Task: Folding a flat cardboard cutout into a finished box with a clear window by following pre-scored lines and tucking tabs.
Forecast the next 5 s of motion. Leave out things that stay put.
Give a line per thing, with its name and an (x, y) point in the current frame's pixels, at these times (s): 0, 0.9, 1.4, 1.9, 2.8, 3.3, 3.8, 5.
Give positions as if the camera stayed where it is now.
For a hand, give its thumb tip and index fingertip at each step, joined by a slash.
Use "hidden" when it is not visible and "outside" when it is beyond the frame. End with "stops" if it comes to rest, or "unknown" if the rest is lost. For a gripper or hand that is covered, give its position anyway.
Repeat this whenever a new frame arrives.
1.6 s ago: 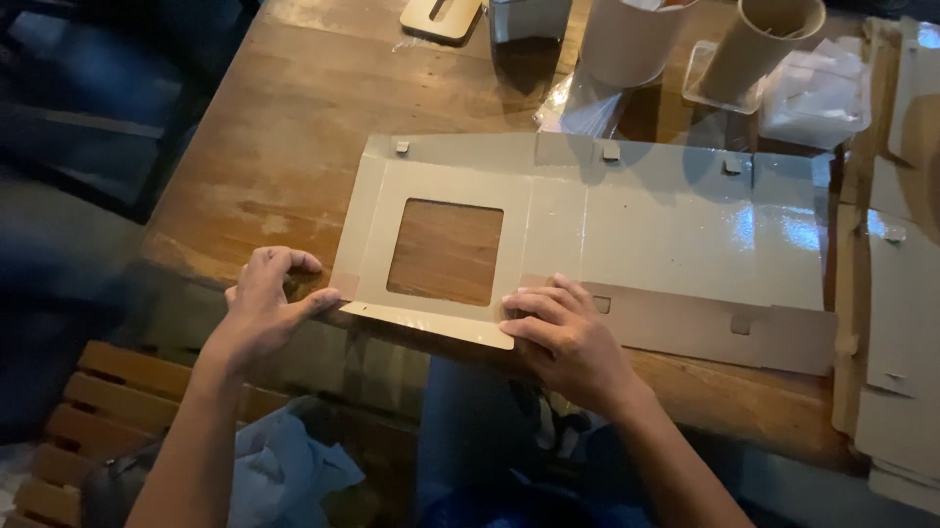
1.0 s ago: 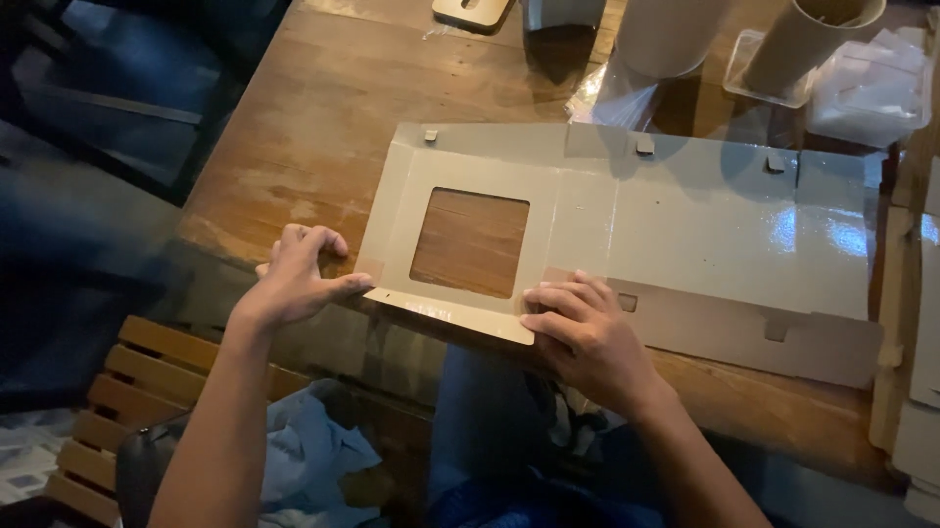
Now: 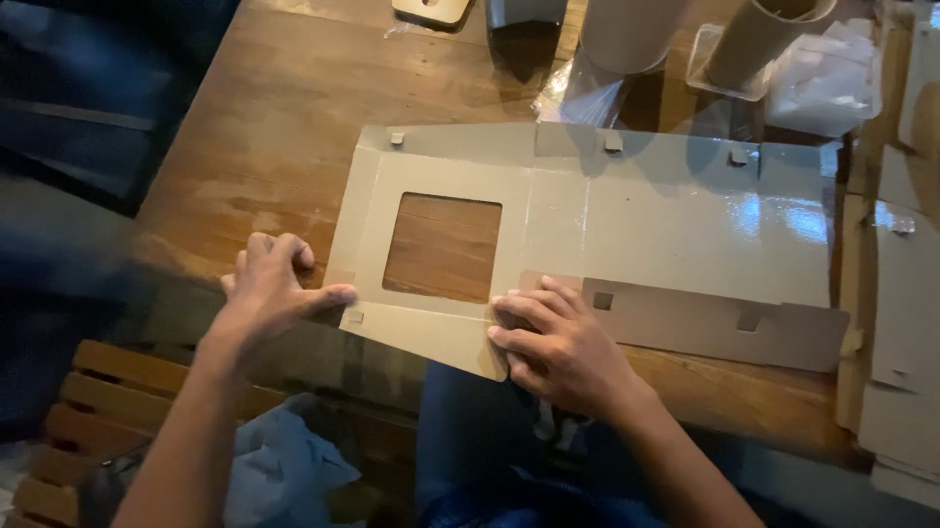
brown cardboard box cutout with window: (582, 235) (582, 236) (580, 236) (566, 243) (527, 264) (531, 251) (539, 242) (519, 276)
left hand: (359, 295)/(313, 268) (350, 292)/(309, 266) (344, 297)/(306, 268) (327, 289)/(307, 270) (609, 348)/(592, 316) (709, 373)/(695, 290) (733, 325)/(730, 262) (722, 336)/(711, 278)
right hand: (510, 357)/(494, 340) (505, 357)/(491, 337) (509, 356)/(493, 341) (766, 285)/(763, 258) (739, 254)/(755, 218) (792, 240)/(776, 221) (770, 270)/(770, 251) (775, 287)/(758, 263)

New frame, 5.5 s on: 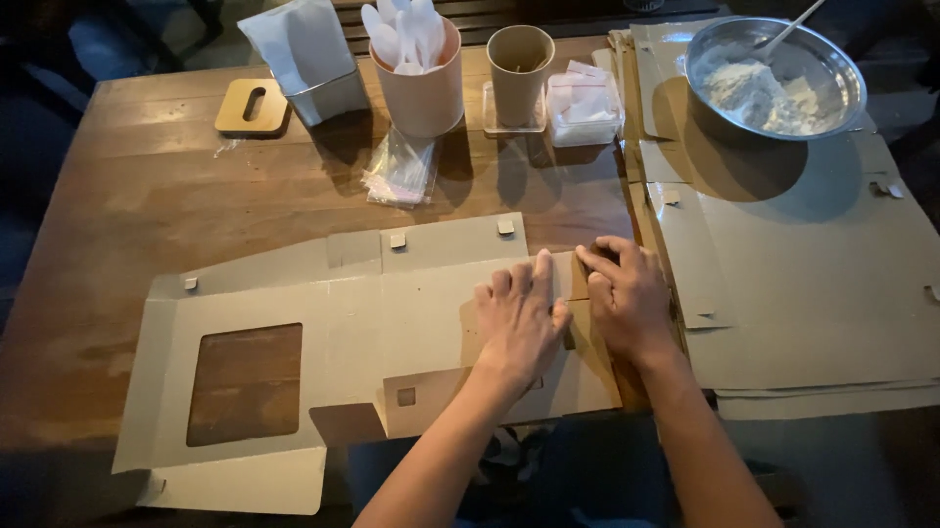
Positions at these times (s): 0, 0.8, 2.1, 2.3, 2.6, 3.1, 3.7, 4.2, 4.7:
left hand: (559, 304)/(544, 258) (581, 297)/(577, 252) (533, 286)/(531, 271) (536, 287)/(525, 264) (536, 285)/(521, 253) (535, 280)/(493, 212) (503, 290)/(488, 269) (455, 331)/(465, 298) (461, 306)/(463, 287)
right hand: (601, 276)/(578, 251) (590, 273)/(579, 243) (549, 268)/(545, 261) (544, 276)/(536, 264) (556, 267)/(550, 259) (571, 262)/(580, 260) (567, 265)/(579, 255) (553, 275)/(552, 243) (527, 294)/(524, 261)

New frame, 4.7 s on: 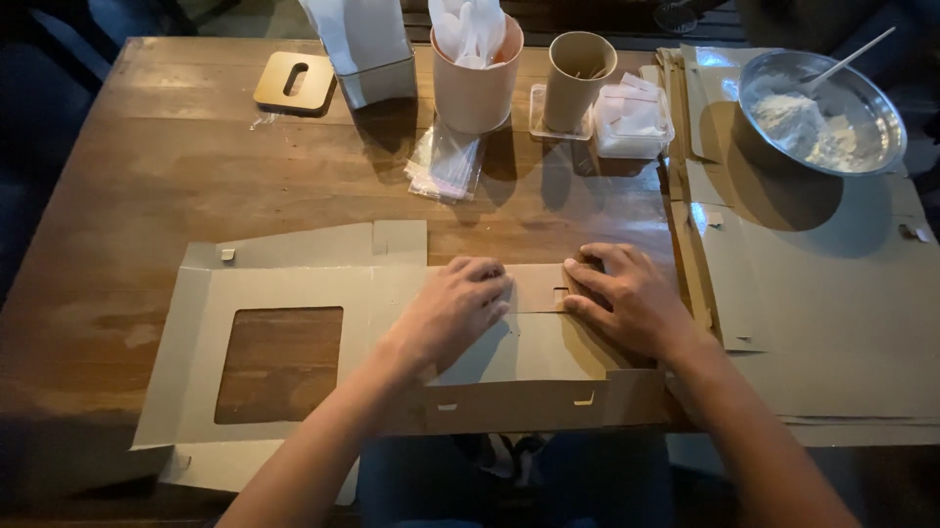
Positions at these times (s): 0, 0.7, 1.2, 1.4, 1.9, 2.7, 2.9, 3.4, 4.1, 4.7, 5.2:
left hand: (507, 306)/(509, 287) (527, 380)/(490, 302) (491, 377)/(452, 304) (491, 378)/(451, 306) (492, 378)/(454, 305) (490, 375)/(452, 305) (489, 371)/(451, 306) (534, 343)/(495, 288) (586, 312)/(579, 268) (482, 303)/(467, 270) (417, 281)/(418, 260)
right hand: (570, 300)/(568, 267) (571, 302)/(566, 266) (569, 292)/(557, 270) (541, 292)/(520, 272) (449, 301)/(434, 275) (542, 301)/(544, 268) (556, 305)/(562, 269) (546, 336)/(567, 260) (571, 318)/(591, 254) (568, 312)/(584, 258) (566, 314)/(578, 263)

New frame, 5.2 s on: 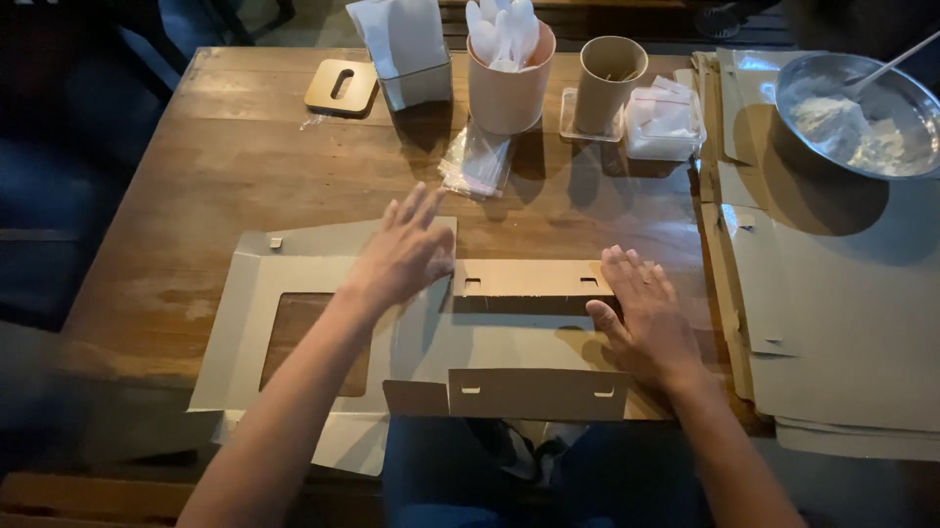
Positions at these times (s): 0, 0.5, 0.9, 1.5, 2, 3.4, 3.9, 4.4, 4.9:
brown cardboard box cutout with window: (449, 334) (450, 335) (451, 335) (490, 317) (490, 314) stops
left hand: (445, 269)/(447, 250) (441, 270)/(441, 241) (429, 298)/(432, 295) (479, 296)/(480, 265) (478, 307)/(491, 265) (471, 297)/(465, 286) (486, 277)/(490, 246) (457, 277)/(456, 249) (449, 279)/(449, 250)
right hand: (588, 305)/(602, 258) (585, 307)/(592, 265) (584, 309)/(589, 266) (567, 305)/(572, 282) (519, 266)/(501, 260) (493, 255)/(478, 248) (521, 252)/(503, 244) (519, 257)/(502, 239) (517, 259)/(503, 239)

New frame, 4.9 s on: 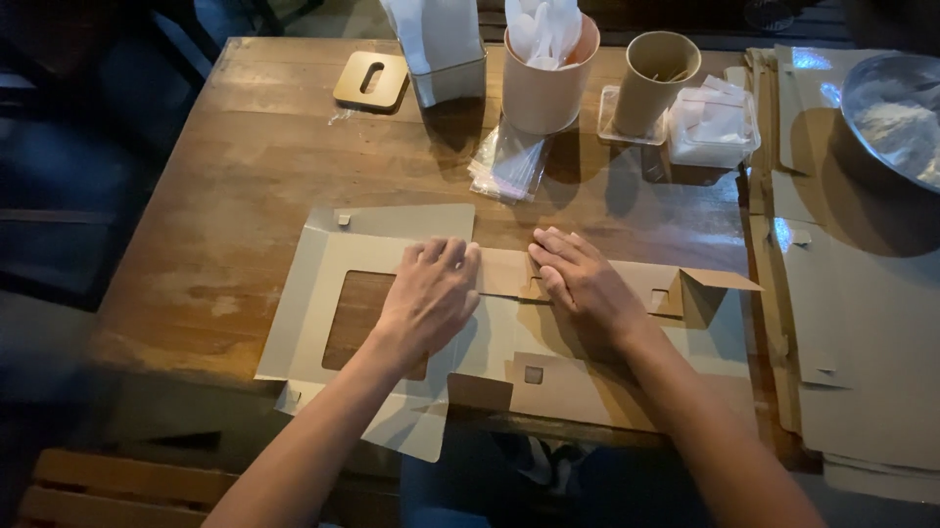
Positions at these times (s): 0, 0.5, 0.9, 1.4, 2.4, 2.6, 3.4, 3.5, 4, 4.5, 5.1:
brown cardboard box cutout with window: (514, 323) (512, 325) (513, 324) (513, 323) (482, 320) (476, 318) (470, 329) (471, 329) (490, 330) (505, 330) (504, 330)
left hand: (472, 290)/(472, 260) (506, 285)/(517, 261) (490, 260)/(460, 181) (474, 289)/(459, 267) (441, 293)/(424, 263) (436, 300)/(421, 266) (433, 306)/(428, 284) (433, 306)/(420, 285) (422, 291)/(417, 267) (363, 255)/(349, 204) (342, 253)/(320, 247)
right hand: (544, 272)/(529, 250) (540, 273)/(526, 248) (534, 275)/(524, 246) (528, 282)/(524, 248) (444, 255)/(421, 246) (413, 254)/(394, 248) (337, 249)/(322, 241) (348, 250)/(335, 246) (430, 261)/(440, 267) (464, 274)/(451, 252) (456, 279)/(444, 249)

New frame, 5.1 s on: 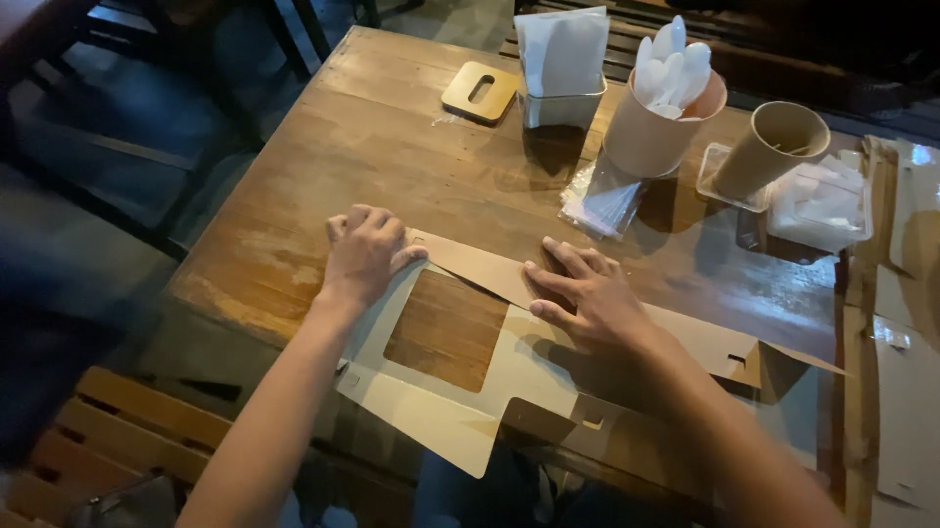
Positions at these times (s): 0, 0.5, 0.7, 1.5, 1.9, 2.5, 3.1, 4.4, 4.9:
brown cardboard box cutout with window: (566, 361) (565, 359) (566, 359) (563, 357) (562, 358) (563, 359) (563, 360) (543, 366) (501, 376)
left hand: (422, 250)/(401, 238) (417, 248)/(407, 238) (414, 247)/(392, 236) (420, 246)/(412, 238) (422, 244)/(394, 227) (451, 253)/(394, 232) (488, 276)/(470, 250) (510, 304)/(520, 268) (492, 264)/(501, 260)
right hand: (533, 300)/(523, 268) (530, 309)/(521, 266) (528, 312)/(521, 266) (528, 308)/(521, 266) (528, 308)/(522, 267) (531, 309)/(528, 263) (550, 296)/(549, 246) (784, 392)/(764, 356) (749, 388)/(744, 381)

